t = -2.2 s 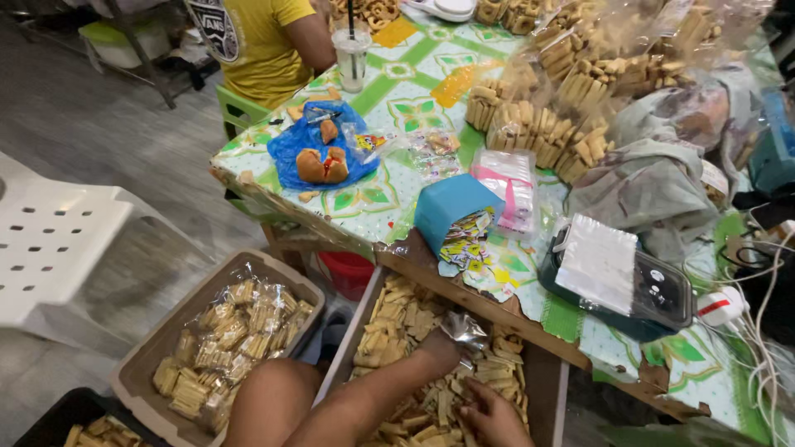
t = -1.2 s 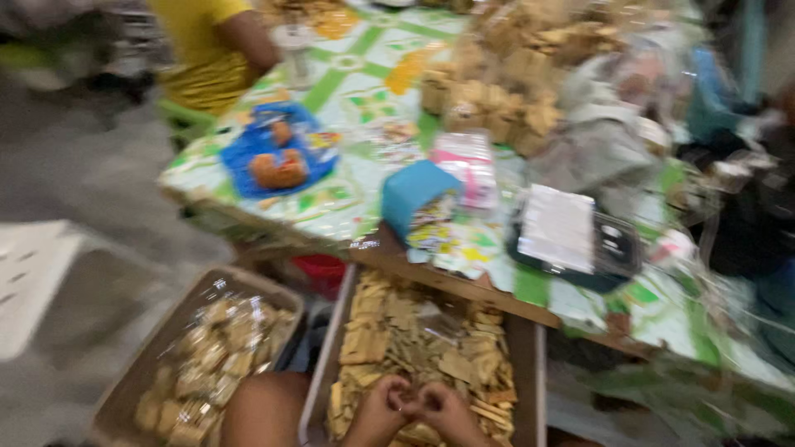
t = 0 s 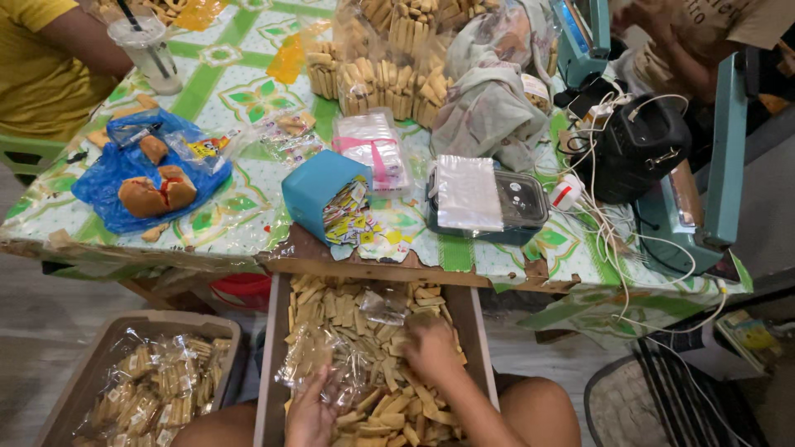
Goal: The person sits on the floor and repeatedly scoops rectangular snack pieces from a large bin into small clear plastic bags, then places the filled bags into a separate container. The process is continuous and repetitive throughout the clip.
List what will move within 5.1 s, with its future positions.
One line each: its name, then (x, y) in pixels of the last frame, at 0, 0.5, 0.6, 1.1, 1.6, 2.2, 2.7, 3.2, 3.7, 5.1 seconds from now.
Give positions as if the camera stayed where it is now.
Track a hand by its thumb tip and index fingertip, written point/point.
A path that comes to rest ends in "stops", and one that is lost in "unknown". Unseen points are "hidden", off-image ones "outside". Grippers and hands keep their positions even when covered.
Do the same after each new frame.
small clear plastic bag: (323, 363) (325, 360) (326, 361) (328, 364) (352, 361) (362, 371) (343, 335) (343, 346) (359, 352) (361, 357)
stack of rectangular biscuits: hidden hidden (388, 357) (355, 366) (334, 379) (344, 379) (325, 358) (333, 365) (342, 374) (344, 375)
left hand: (321, 373)/(325, 366) (322, 372)/(326, 363) (320, 370)/(324, 360) (332, 372)/(337, 360) (362, 381)/(361, 364) (332, 368)/(344, 361) (314, 366)/(308, 352) (322, 365)/(317, 364) (333, 371)/(333, 351) (331, 373)/(333, 364)
right hand: (400, 346)/(407, 327) (406, 357)/(400, 346) (397, 356)/(394, 349) (366, 373)/(360, 354) (351, 384)/(351, 368) (361, 391)/(355, 381) (419, 376)/(410, 360) (418, 373)/(417, 363) (404, 358)/(396, 343) (424, 337)/(421, 327)

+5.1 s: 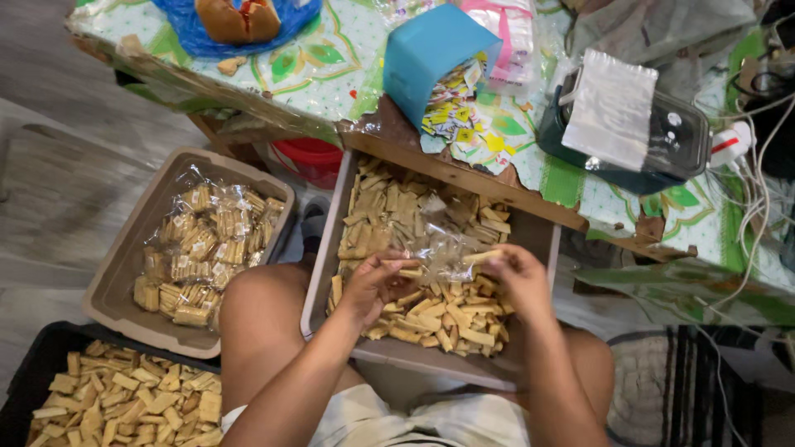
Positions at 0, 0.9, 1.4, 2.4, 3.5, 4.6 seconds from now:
small clear plastic bag: (429, 261) (422, 257) (420, 248) (421, 271) (446, 280) (445, 306)
stack of rectangular biscuits: (407, 272) (399, 260) (396, 259) (408, 267) (431, 276) (427, 303)
left hand: (396, 266)/(400, 258) (398, 263)/(399, 254) (385, 258)/(386, 252) (399, 263)/(404, 255) (412, 282)/(426, 272) (428, 313)/(434, 288)
right hand: (495, 263)/(494, 252) (460, 277)/(459, 266) (464, 285)/(462, 266) (444, 282)/(429, 268) (457, 280)/(460, 277) (445, 317)/(447, 313)

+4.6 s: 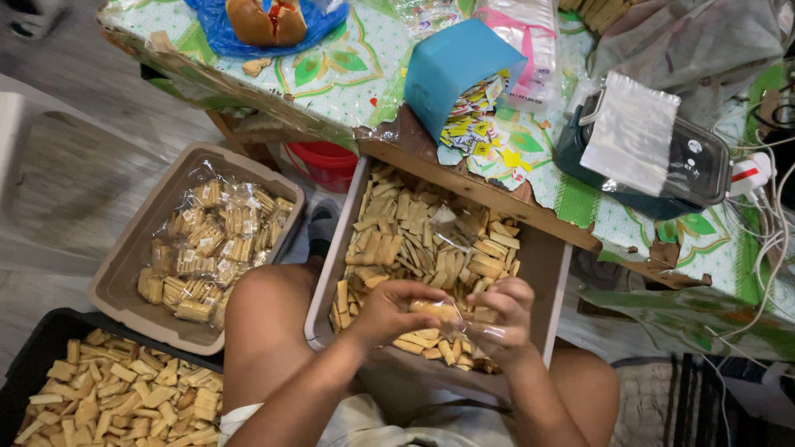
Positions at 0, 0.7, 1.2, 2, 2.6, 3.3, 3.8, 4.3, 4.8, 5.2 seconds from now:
small clear plastic bag: (452, 315) (420, 269) (406, 265) (442, 299) (411, 257) (413, 264) (430, 280) (434, 286) (431, 286) (428, 280)
stack of rectangular biscuits: (434, 312) (394, 269) (378, 262) (422, 287) (381, 257) (387, 260) (406, 272) (417, 280) (411, 279) (411, 273)
left hand: (434, 322)/(441, 296) (402, 277)/(404, 259) (374, 259)/(384, 246) (424, 293)/(433, 282) (383, 263)/(372, 234) (391, 266)/(377, 232) (408, 278)/(402, 249) (418, 286)/(419, 260) (419, 294)/(416, 258) (422, 291)/(413, 253)
right hand: (452, 326)/(455, 323) (464, 274)/(464, 265) (469, 288)/(456, 274) (452, 300)/(450, 288) (443, 287)/(459, 277) (466, 280)/(457, 269) (463, 300)/(449, 274) (443, 299)/(445, 277) (448, 308)/(444, 288) (439, 303)/(443, 288)

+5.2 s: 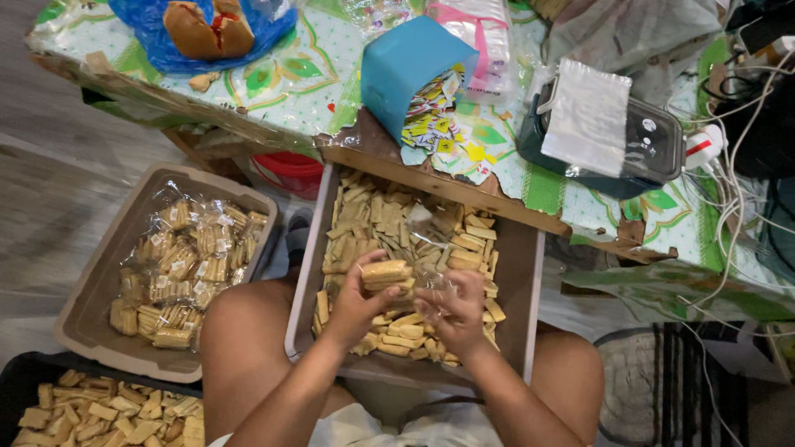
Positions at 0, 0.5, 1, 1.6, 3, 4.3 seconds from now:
small clear plastic bag: (404, 281) (395, 286) (372, 262) (385, 259) (350, 247) (361, 251)
stack of rectangular biscuits: (386, 276) (381, 278) (349, 262) (359, 260) (324, 250) (336, 255)
left hand: (398, 293)/(387, 255) (389, 294)/(377, 258) (359, 270)/(338, 242) (366, 269)/(346, 246) (333, 252)/(314, 232) (343, 257)/(324, 236)
right hand: (417, 304)/(419, 288) (404, 318)/(401, 298) (461, 275)/(456, 262) (420, 312)/(429, 299) (446, 301)/(439, 288) (418, 272)/(421, 268)

